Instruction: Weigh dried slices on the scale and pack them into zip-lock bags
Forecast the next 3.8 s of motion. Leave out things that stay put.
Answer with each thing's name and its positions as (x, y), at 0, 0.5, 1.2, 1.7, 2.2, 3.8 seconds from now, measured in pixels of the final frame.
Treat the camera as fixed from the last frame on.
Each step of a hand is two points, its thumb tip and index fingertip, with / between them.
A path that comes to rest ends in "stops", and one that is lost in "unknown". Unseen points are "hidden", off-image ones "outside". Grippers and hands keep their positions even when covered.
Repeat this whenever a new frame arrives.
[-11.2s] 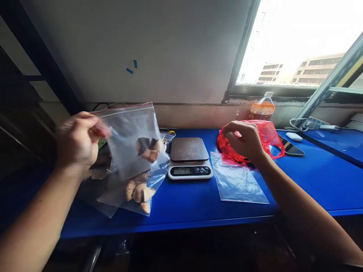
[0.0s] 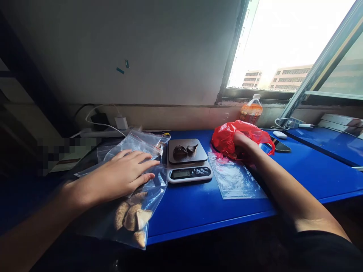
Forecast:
red plastic bag of dried slices: hidden hidden (253, 140) (253, 140) (253, 140) (241, 144)
long dried slice with pale inside: hidden hidden (281, 104) (199, 136) (194, 140) (192, 141)

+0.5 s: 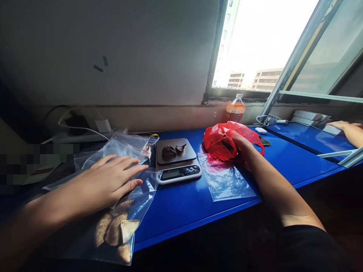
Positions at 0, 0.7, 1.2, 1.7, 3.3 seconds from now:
red plastic bag of dried slices: hidden (235, 137) (235, 137) (235, 137) (227, 141)
long dried slice with pale inside: hidden (258, 103) (186, 136) (182, 141) (180, 142)

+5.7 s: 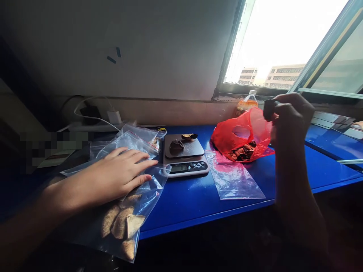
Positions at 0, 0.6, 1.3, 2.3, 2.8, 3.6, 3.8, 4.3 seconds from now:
clear zip-lock bag with red seal line: (234, 178) (234, 178) (234, 178) (234, 178) (219, 168) (200, 209) (200, 212) (198, 211)
small greyish dried slice: (269, 110) (190, 150) stops
left hand: (150, 176)/(158, 165) (152, 182)/(158, 164) (149, 184)/(154, 165) unknown
right hand: (264, 109)/(253, 110) (211, 139)/(207, 135) (220, 152)/(218, 154) (219, 149)/(220, 151) (216, 141)/(215, 141) (183, 175)/(182, 177) (182, 177)/(181, 179) (181, 176)/(179, 175)

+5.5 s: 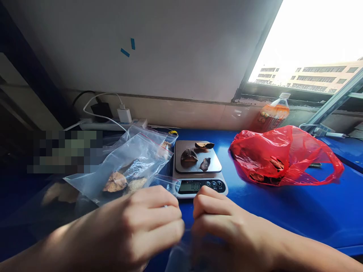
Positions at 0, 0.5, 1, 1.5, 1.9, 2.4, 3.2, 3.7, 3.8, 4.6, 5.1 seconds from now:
clear zip-lock bag with red seal line: (184, 255) (186, 253) (185, 242) (184, 232) (189, 234) (190, 239) (181, 216) (183, 243) (184, 241) (174, 271) outside
large rounded dried slice: (189, 157) (189, 157) (189, 157) (184, 162) (192, 183) (198, 197) (194, 229) (192, 262) (195, 262) outside outside
small greyish dried slice: (205, 164) (205, 164) (205, 164) (205, 164) (205, 164) (205, 164) (205, 164) (208, 158) (209, 160) (195, 265) (193, 271)
left hand: (172, 225)/(166, 252) (161, 254)/(173, 256) unknown
right hand: (194, 248)/(200, 251) (192, 251)/(200, 246) (203, 169)/(201, 166) (194, 167)/(189, 166) (205, 173)/(196, 170) (192, 179)/(189, 180) (213, 161)/(205, 153) (208, 158)/(208, 153) (208, 160)/(205, 151) (218, 146)/(212, 139) (207, 148)/(203, 146)

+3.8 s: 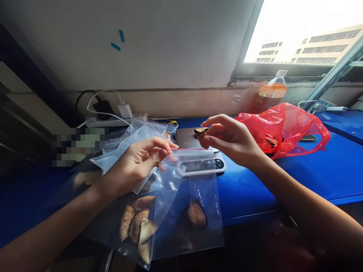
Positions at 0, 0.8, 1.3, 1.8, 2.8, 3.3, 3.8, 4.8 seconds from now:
clear zip-lock bag with red seal line: (187, 202) (182, 223) (182, 225) (177, 213) (199, 214) (205, 230) (192, 225) (133, 134)
large rounded dried slice: (196, 215) (191, 252) (190, 256) (190, 237) (215, 230) (216, 245) (208, 247) hidden
long dried slice with pale inside: (200, 131) (200, 131) (201, 130) (189, 193) (205, 198) (214, 212) (207, 208) hidden
small greyish dried slice: (204, 141) (197, 217) (196, 222) hidden hidden hidden hidden hidden
left hand: (172, 151)/(170, 158) (175, 164)/(178, 165) (176, 166)/(179, 169) (172, 153)/(172, 155) (172, 167)/(180, 153) (183, 178)/(183, 178) (162, 173)/(161, 190) (101, 109)/(90, 91)
right hand: (202, 141)/(200, 134) (214, 130)/(207, 124) (204, 133)/(200, 132) (192, 157)/(191, 167) (194, 159)/(190, 155) (190, 179)/(192, 184) (199, 172)/(207, 179) (224, 130)/(221, 134)

